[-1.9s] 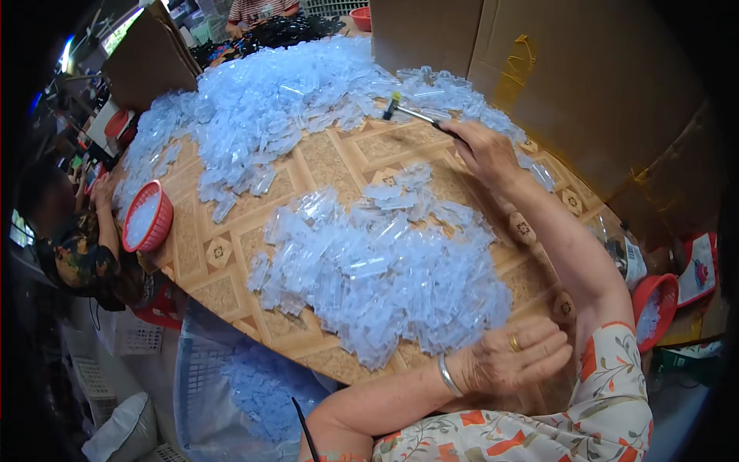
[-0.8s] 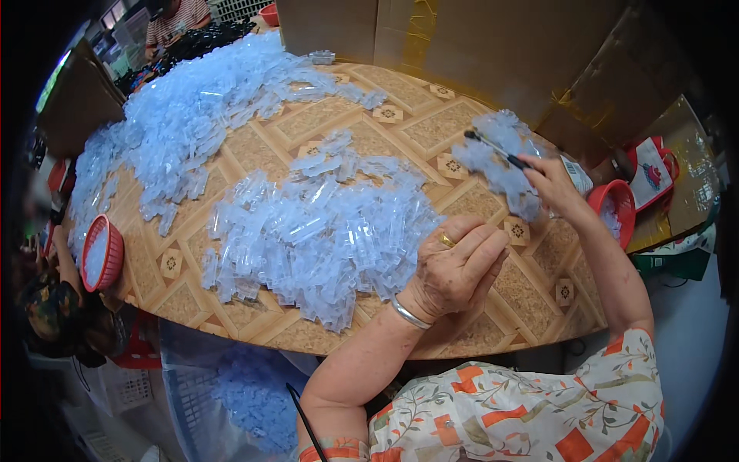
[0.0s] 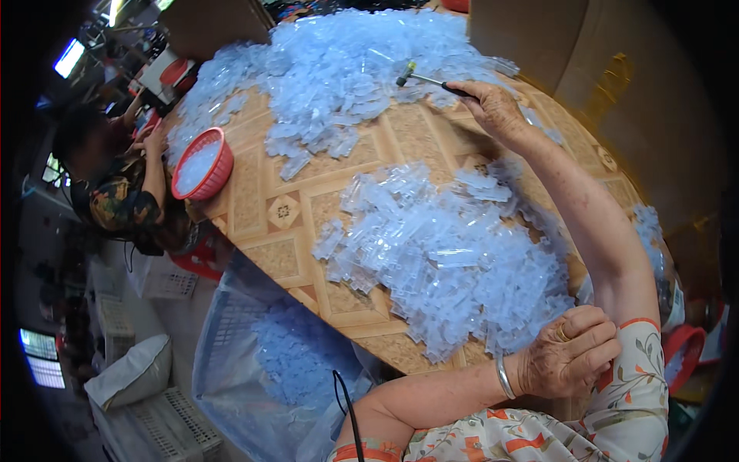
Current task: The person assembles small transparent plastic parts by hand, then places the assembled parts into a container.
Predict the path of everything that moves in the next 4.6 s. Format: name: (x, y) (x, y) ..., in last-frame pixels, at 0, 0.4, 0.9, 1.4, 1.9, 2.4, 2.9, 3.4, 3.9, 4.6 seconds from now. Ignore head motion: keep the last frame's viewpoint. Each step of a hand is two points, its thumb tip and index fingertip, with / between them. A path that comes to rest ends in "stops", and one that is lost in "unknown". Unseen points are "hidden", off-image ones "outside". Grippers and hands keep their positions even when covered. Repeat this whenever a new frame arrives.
small black-handled mallet: (434, 82) (461, 84) (553, 147) (624, 249) (519, 91) (551, 126) (623, 235) (608, 160) (634, 258) (651, 433)
bunch of clear plastic shells: (647, 260) (647, 260) (647, 260) (631, 274) (632, 269) stops
left hand: (600, 361)/(615, 342) (594, 356)/(611, 331) (597, 342)/(612, 332) (604, 346)/(614, 335) (598, 349)/(610, 333) (594, 345)/(605, 335) (595, 327)/(605, 327) unknown
right hand: (463, 101)/(449, 87) (479, 99)/(468, 87) (563, 167)/(556, 150) (641, 280)/(638, 260) (533, 110)/(527, 97) (565, 145)/(556, 131) (624, 254)/(619, 233) (603, 171)/(598, 154) (631, 273)/(629, 252) (625, 440)/(636, 431)

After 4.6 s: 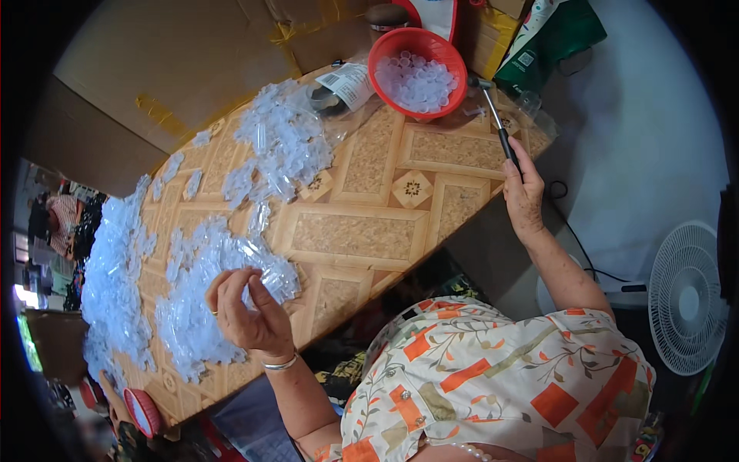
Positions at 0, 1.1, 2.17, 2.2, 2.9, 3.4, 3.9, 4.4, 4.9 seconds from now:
small black-handled mallet: (499, 122) (480, 127) stops
clear plastic shell half: hidden (277, 185) (278, 194) (283, 205) (305, 285) (265, 300) (269, 297) (251, 302) (227, 285)
clear plastic shell half: hidden hidden hidden hidden (273, 200) (285, 185) (323, 209) (324, 233) (259, 266)
left hand: (246, 274)/(247, 268) (326, 310)/(322, 309) (332, 302)/(318, 289) (330, 301)/(315, 287) (307, 299)/(297, 278) (265, 309)/(251, 293) (271, 306)/(256, 290) (250, 307)/(237, 292) (228, 292)/(215, 285)
right hand: (506, 161)/(506, 141) (285, 207)/(271, 200) (287, 206)/(281, 198) (289, 212)/(284, 203) (326, 264)/(307, 246) (298, 192)/(272, 168) (345, 166)/(310, 189) (343, 192)/(309, 220) (260, 245)/(254, 251)

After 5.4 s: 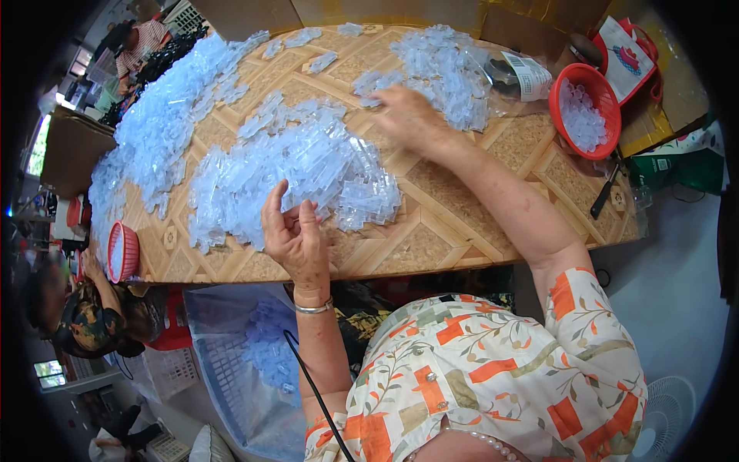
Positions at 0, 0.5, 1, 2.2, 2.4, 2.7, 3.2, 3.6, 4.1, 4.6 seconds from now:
clear plastic shell half: (416, 142) (424, 185) (449, 221) (460, 221) (460, 222) (456, 221) (441, 239) (444, 239) (449, 246) (447, 251)
clear plastic shell half with round hole: hidden hidden hidden hidden (355, 188) (353, 193) (430, 232) (436, 232) (442, 240) (442, 244)
left hand: (302, 200)/(282, 182) (407, 205)/(395, 179) (426, 217)/(430, 199) (362, 202)/(347, 167) (360, 205)/(347, 172) (363, 200)/(347, 187) (405, 224)/(433, 201) (418, 230)/(433, 201) (421, 234)/(433, 207) (429, 242)/(436, 210)
right hand: (373, 119)/(374, 103) (457, 191)/(449, 184) (459, 227)/(458, 197) (473, 229)/(440, 193) (470, 232)/(437, 191) (456, 244)/(433, 191) (435, 260)/(435, 199) (438, 263)/(439, 197) (443, 271)/(446, 207) (442, 273)/(446, 211)

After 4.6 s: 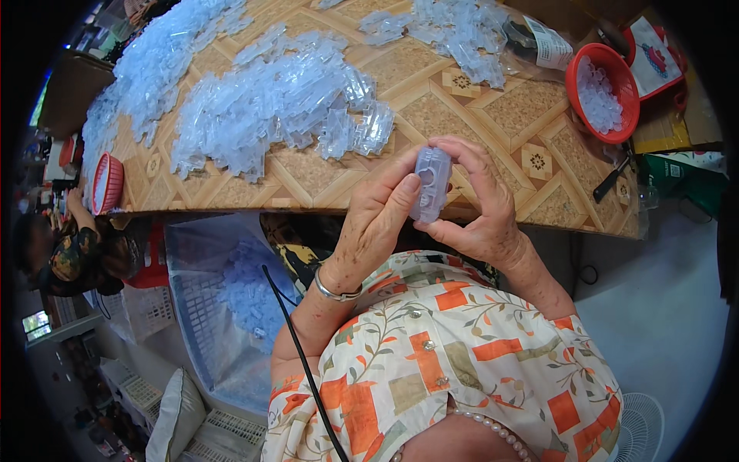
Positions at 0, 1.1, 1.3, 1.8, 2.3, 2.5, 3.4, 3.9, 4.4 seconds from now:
left hand: (415, 176)/(429, 147) (411, 179)/(425, 151) (412, 181)/(425, 151) (416, 178)/(425, 148) (414, 177)/(425, 146) (414, 178)/(423, 145) (445, 205)/(425, 132) (428, 197)/(439, 147) (428, 194)/(435, 148)

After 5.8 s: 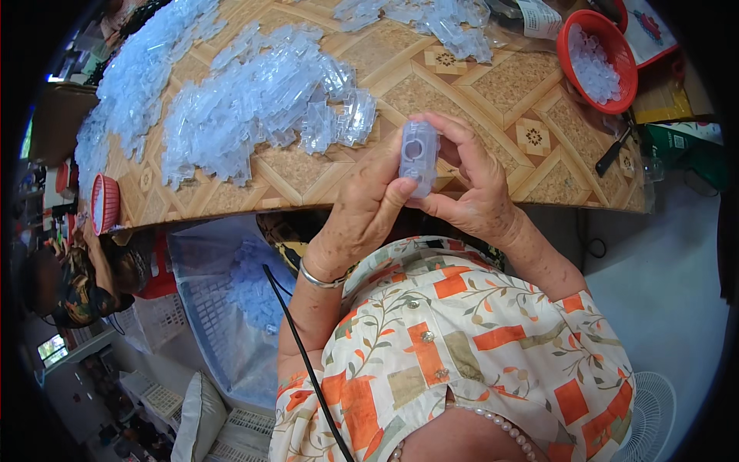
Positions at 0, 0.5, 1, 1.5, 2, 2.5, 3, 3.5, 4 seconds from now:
clear plastic shell half: (419, 157) (434, 157) (434, 160) (434, 157) (431, 159) (449, 192) (442, 182) (439, 177) (444, 177)
clear plastic shell half with round hole: (417, 157) (431, 157) (432, 160) (431, 157) (428, 160) (447, 192) (439, 182) (436, 178) (442, 177)
left hand: (423, 188)/(408, 126) (444, 189)/(426, 123) (421, 177)/(432, 128) (420, 176)/(431, 129) (444, 186)/(429, 140) (455, 220)/(444, 176) (447, 215)/(436, 172) (444, 199)/(432, 138) (443, 200)/(439, 157)
right hand: (407, 201)/(419, 119) (417, 187)/(451, 123) (417, 196)/(445, 122) (415, 195)/(444, 121) (421, 192)/(444, 123) (477, 197)/(444, 158) (458, 198)/(447, 142) (454, 180)/(452, 140) (462, 176)/(438, 148)

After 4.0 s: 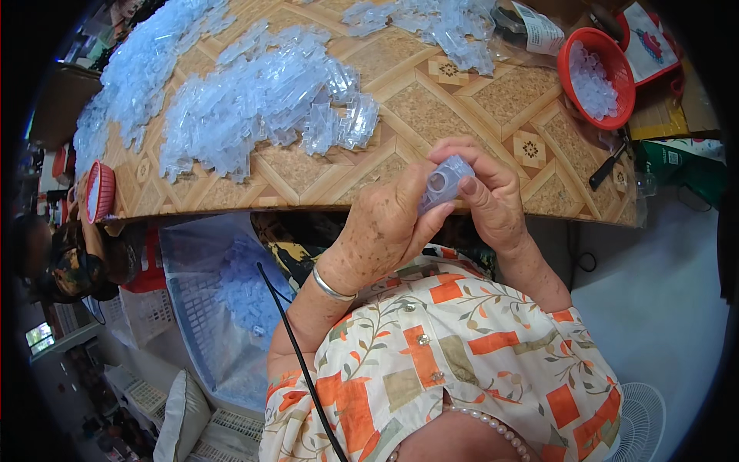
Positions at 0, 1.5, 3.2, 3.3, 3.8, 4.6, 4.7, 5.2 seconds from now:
clear plastic shell half: (443, 184) (454, 172) (432, 182) (432, 187) (444, 180) (433, 161) stops
clear plastic shell half with round hole: (441, 184) (454, 172) (431, 182) (431, 187) (444, 180) (433, 161) stops
small round clear plastic cap: hidden hidden hidden hidden hidden hidden (593, 98) (522, 119)
left hand: (441, 207)/(439, 164) (440, 193)/(438, 159) (422, 205)/(421, 166) (421, 210)/(420, 163) (420, 196)/(432, 164) (430, 178)/(432, 152) (433, 177)/(431, 148) (437, 180)/(432, 147)
right hand: (462, 183)/(438, 155) (467, 182)/(456, 143) (424, 200)/(417, 164) (429, 207)/(419, 163) (434, 206)/(428, 161) (587, 98)/(595, 91) (587, 96)/(593, 91) (526, 119)/(527, 110)

